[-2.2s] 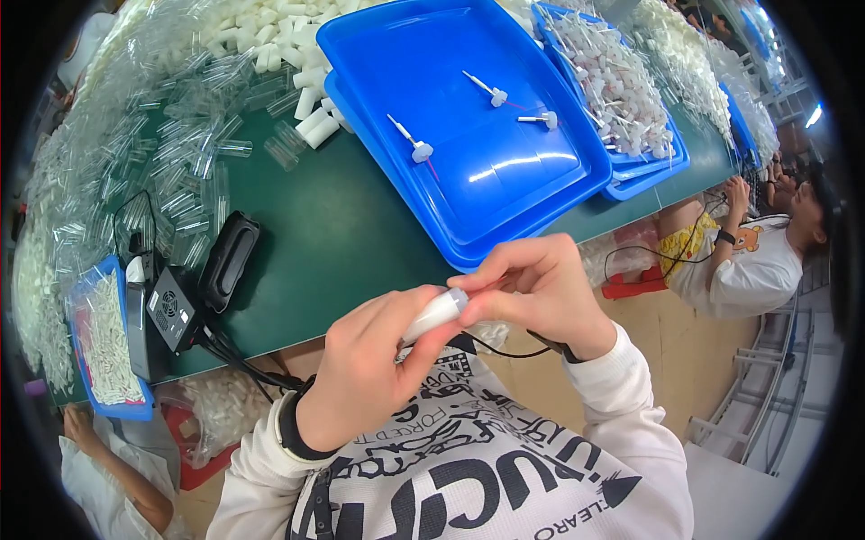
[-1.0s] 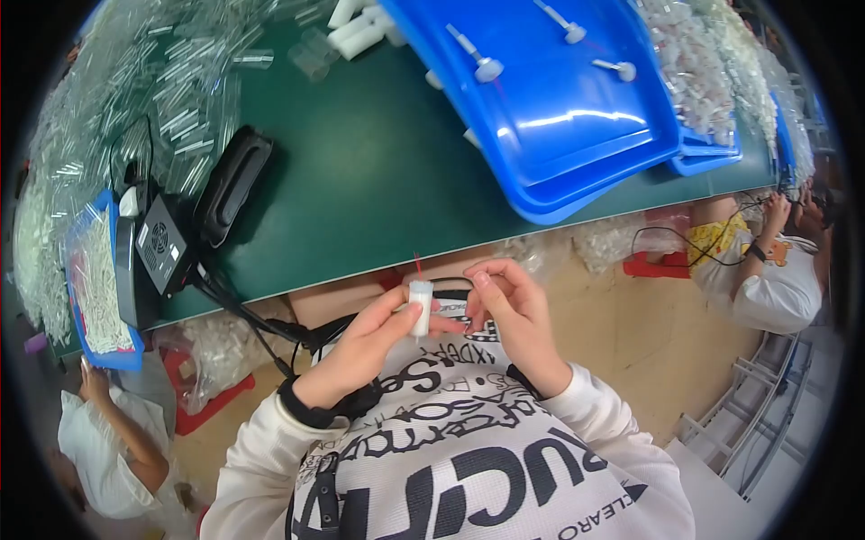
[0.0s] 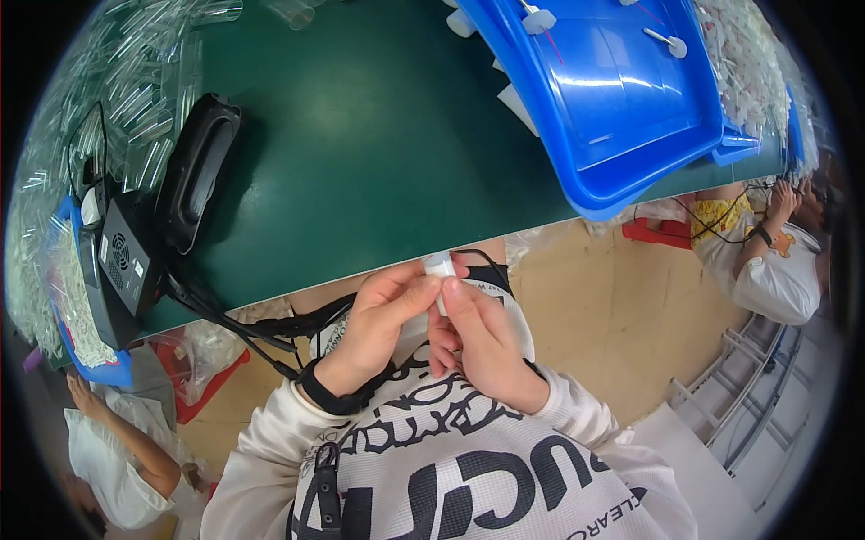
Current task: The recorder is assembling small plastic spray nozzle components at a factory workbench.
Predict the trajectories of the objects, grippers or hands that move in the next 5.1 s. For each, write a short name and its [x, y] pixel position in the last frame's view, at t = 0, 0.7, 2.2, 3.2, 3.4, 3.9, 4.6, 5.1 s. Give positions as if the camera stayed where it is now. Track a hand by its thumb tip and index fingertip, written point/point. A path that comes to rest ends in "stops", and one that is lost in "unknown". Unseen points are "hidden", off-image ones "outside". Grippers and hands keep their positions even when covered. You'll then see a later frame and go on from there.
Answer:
assembled white nozzle in clear tube: [441, 278] [436, 278] [436, 279] [445, 277] [437, 283] [442, 300] [473, 349] [510, 332]
left hand: [432, 276]/[458, 265] [428, 267]/[452, 268] [430, 270]/[444, 265] [434, 276]/[454, 258] [431, 271]/[447, 261] [453, 318]/[444, 286] [467, 359]/[483, 317] [471, 355]/[487, 319]
right hand: [456, 280]/[433, 324] [460, 263]/[432, 323] [454, 265]/[424, 311] [450, 288]/[437, 300] [451, 278]/[422, 305] [492, 296]/[476, 274] [501, 355]/[497, 330] [533, 337]/[531, 298]

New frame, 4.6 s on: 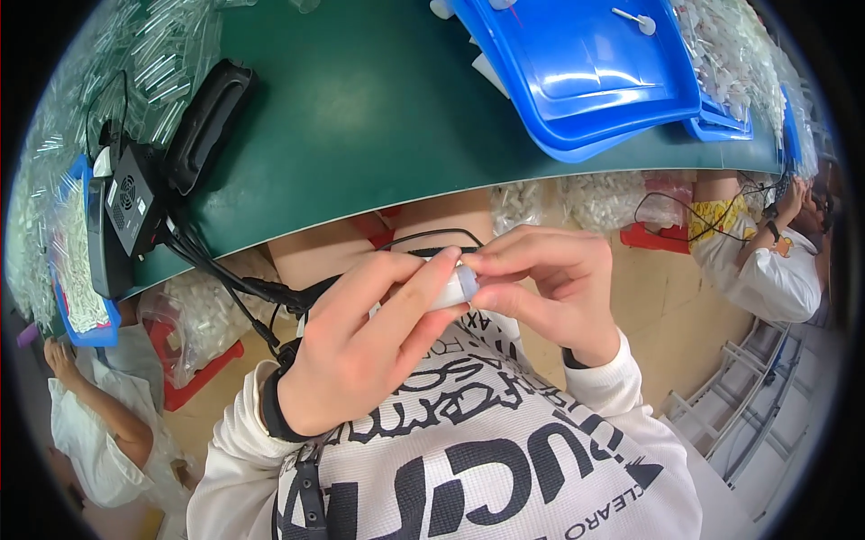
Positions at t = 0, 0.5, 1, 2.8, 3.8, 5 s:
assembled white nozzle in clear tube: [447, 290] [487, 281] [480, 297] hidden hidden hidden
nozzle stem with grey cap: hidden hidden hidden outside [658, 28] [723, 139]
white cylindrical sleeve: hidden hidden hidden outside outside [554, 83]
left hand: [442, 307]/[454, 248] [447, 302]/[462, 264] [450, 307]/[462, 283] [301, 15]/outside outside [462, 102]/[494, 34]
right hand: [477, 302]/[471, 271] [513, 292]/[509, 248] [501, 308]/[503, 277] outside [631, 94]/[618, 58] [665, 176]/[689, 126]

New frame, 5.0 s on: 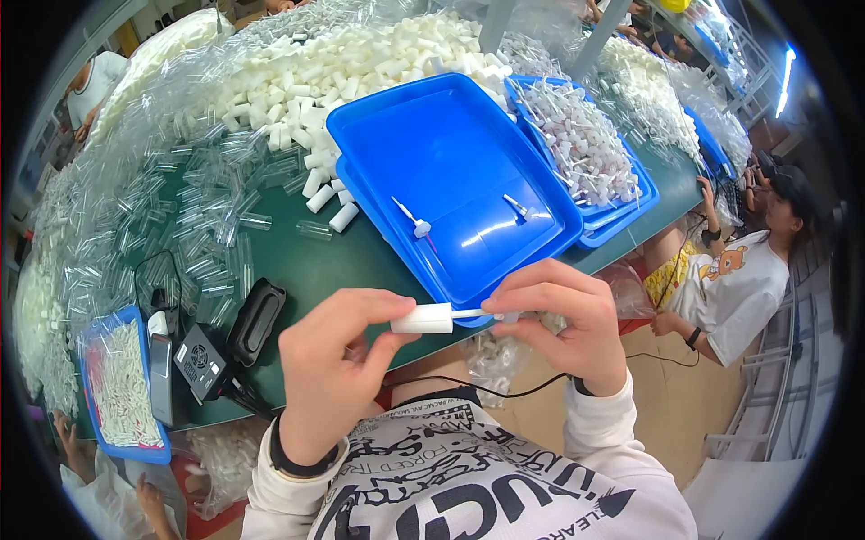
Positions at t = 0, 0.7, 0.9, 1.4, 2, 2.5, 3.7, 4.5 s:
nozzle stem with grey cap: [487, 313] [489, 314] [486, 315] [490, 326] [478, 334] [469, 336] [497, 321] [458, 325]
white cylindrical sleeve: [422, 319] [424, 314] [423, 313] [428, 319] [442, 333] [441, 337] [468, 324] [433, 335]
left hand: [398, 325]/[401, 300] [418, 331]/[411, 302] [422, 333]/[413, 299] [426, 338]/[418, 305] [440, 351]/[432, 319] [440, 348]/[432, 323] [431, 348]/[444, 307] [441, 347]/[444, 311]
right hand: [504, 322]/[495, 300] [503, 322]/[511, 312] [499, 331]/[506, 314] [505, 341]/[509, 319] [484, 350]/[486, 325] [470, 353]/[474, 324] [482, 333]/[475, 308] [465, 339]/[463, 312]

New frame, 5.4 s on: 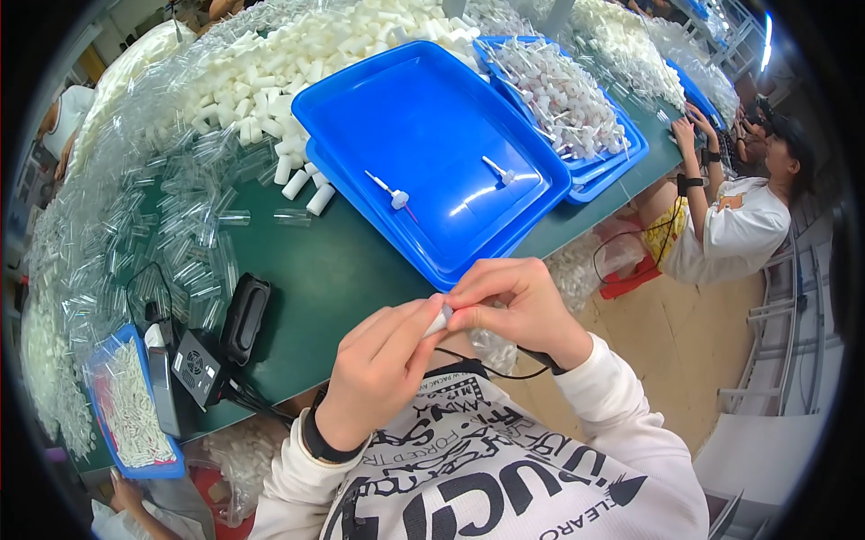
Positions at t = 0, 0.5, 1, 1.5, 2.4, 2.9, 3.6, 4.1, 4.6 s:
nozzle stem with grey cap: [446, 312] [459, 307] [454, 329] [385, 349] [396, 354] [398, 359] [391, 360] stops
white cylindrical sleeve: [434, 324] [434, 321] [438, 346] [392, 366] [405, 365] [410, 367] [400, 375] stops
clear plastic tube: [428, 327] [430, 324] [435, 349] [392, 366] [405, 366] [410, 368] [400, 378] stops
left hand: [434, 328]/[441, 296] [455, 329]/[453, 309] [449, 345]/[443, 329] [381, 356]/[386, 344] [393, 370]/[402, 357] [397, 366]/[406, 355] [390, 366]/[395, 358] [387, 360]/[386, 355] [393, 366]/[397, 355]
right hand: [457, 321]/[450, 304] [472, 314]/[449, 291] [463, 335]/[455, 322] [399, 376]/[399, 373] [408, 373]/[396, 378] [408, 372]/[407, 374] [404, 367]/[392, 389] [402, 358]/[392, 381] [408, 371]/[398, 380]

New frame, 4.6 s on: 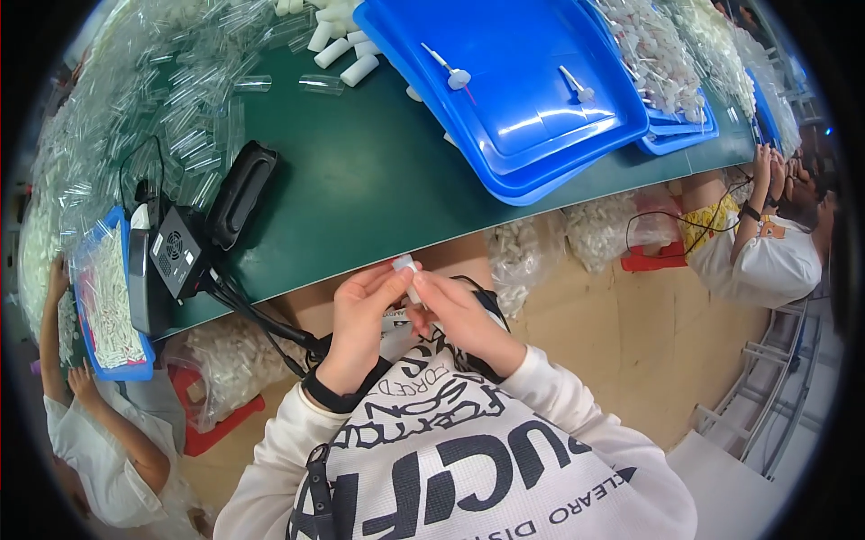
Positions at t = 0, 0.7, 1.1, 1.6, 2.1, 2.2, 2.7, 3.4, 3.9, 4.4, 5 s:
nozzle stem with grey cap: [403, 263] [471, 290] [524, 275] hidden hidden hidden hidden hidden hidden hidden hidden
nozzle stem with grey cap: [454, 76] [454, 76] [454, 76] [454, 76] [454, 76] [454, 76] [466, 66] [513, 77] [532, 132] [480, 129] [471, 193]
white cylindrical sleeve: [411, 283] [478, 312] [525, 301] hidden hidden hidden hidden hidden hidden hidden hidden
white cylindrical sleeve: [359, 70] [359, 70] [359, 70] [359, 70] [359, 70] [359, 70] [359, 70] [432, 94] [384, 125] [405, 142] [423, 196]
clear plastic tube: [412, 288] [478, 315] [525, 304] hidden hidden hidden hidden hidden hidden hidden hidden
left hand: [406, 275]/[412, 264] [469, 309]/[481, 275] [524, 292]/[524, 257] [326, 120]/[313, 85] [319, 97]/[312, 80] [323, 86]/[312, 69] [337, 79]/[320, 68] [416, 128]/[394, 89] [369, 154]/[374, 96] [368, 174]/[388, 136] [401, 225]/[413, 184]
right hand: [421, 285]/[408, 294] [495, 340]/[492, 332] [514, 323]/[530, 292] [498, 270]/[506, 260] [515, 328]/[493, 339] [552, 252]/[531, 239] [475, 81]/[469, 59] [496, 101]/[481, 57] [500, 144]/[497, 130] [474, 162]/[453, 89] [462, 214]/[422, 171]

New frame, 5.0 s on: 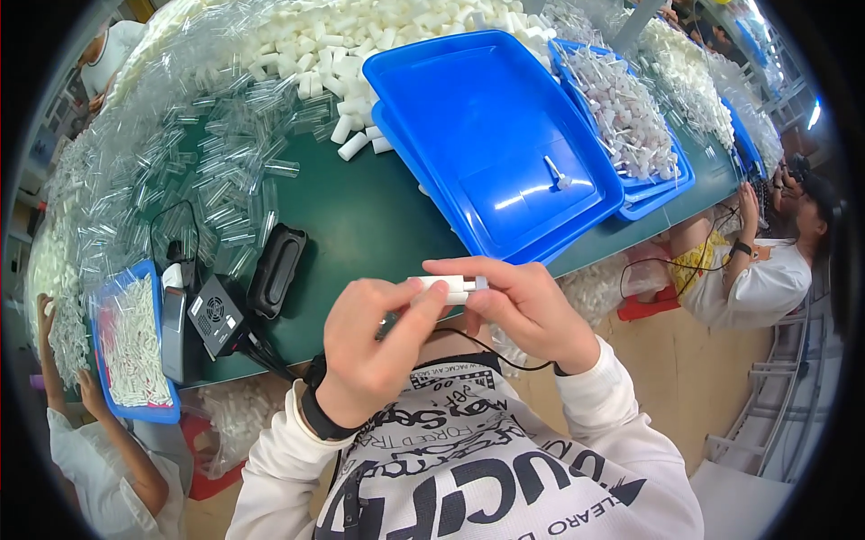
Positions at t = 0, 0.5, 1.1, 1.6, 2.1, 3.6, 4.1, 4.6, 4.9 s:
nozzle stem with grey cap: [476, 285] [469, 291] [464, 304] [469, 305] [479, 294] [469, 305] [447, 337] [440, 335] [448, 345]
white cylindrical sleeve: [441, 289] [429, 294] [431, 306] [436, 307] [447, 297] [440, 313] [432, 347] [436, 342] [428, 362]
clear plastic tube: hidden [361, 316] [351, 324] [364, 323] [393, 321] [423, 317] [424, 349] [424, 357] [423, 363]
left hand: [423, 309]/[434, 281] [423, 313]/[416, 284] [421, 318]/[411, 293] [430, 320]/[420, 294] [418, 324]/[407, 271] [421, 336]/[411, 303] [437, 356]/[427, 316] [430, 349]/[425, 316] [451, 373]/[435, 332]
right hand: [469, 300]/[438, 267] [457, 311]/[458, 262] [454, 333]/[458, 271] [461, 329]/[454, 281] [469, 311]/[462, 274] [461, 317]/[456, 284] [457, 345]/[449, 319] [450, 346]/[444, 325] [462, 349]/[443, 325]

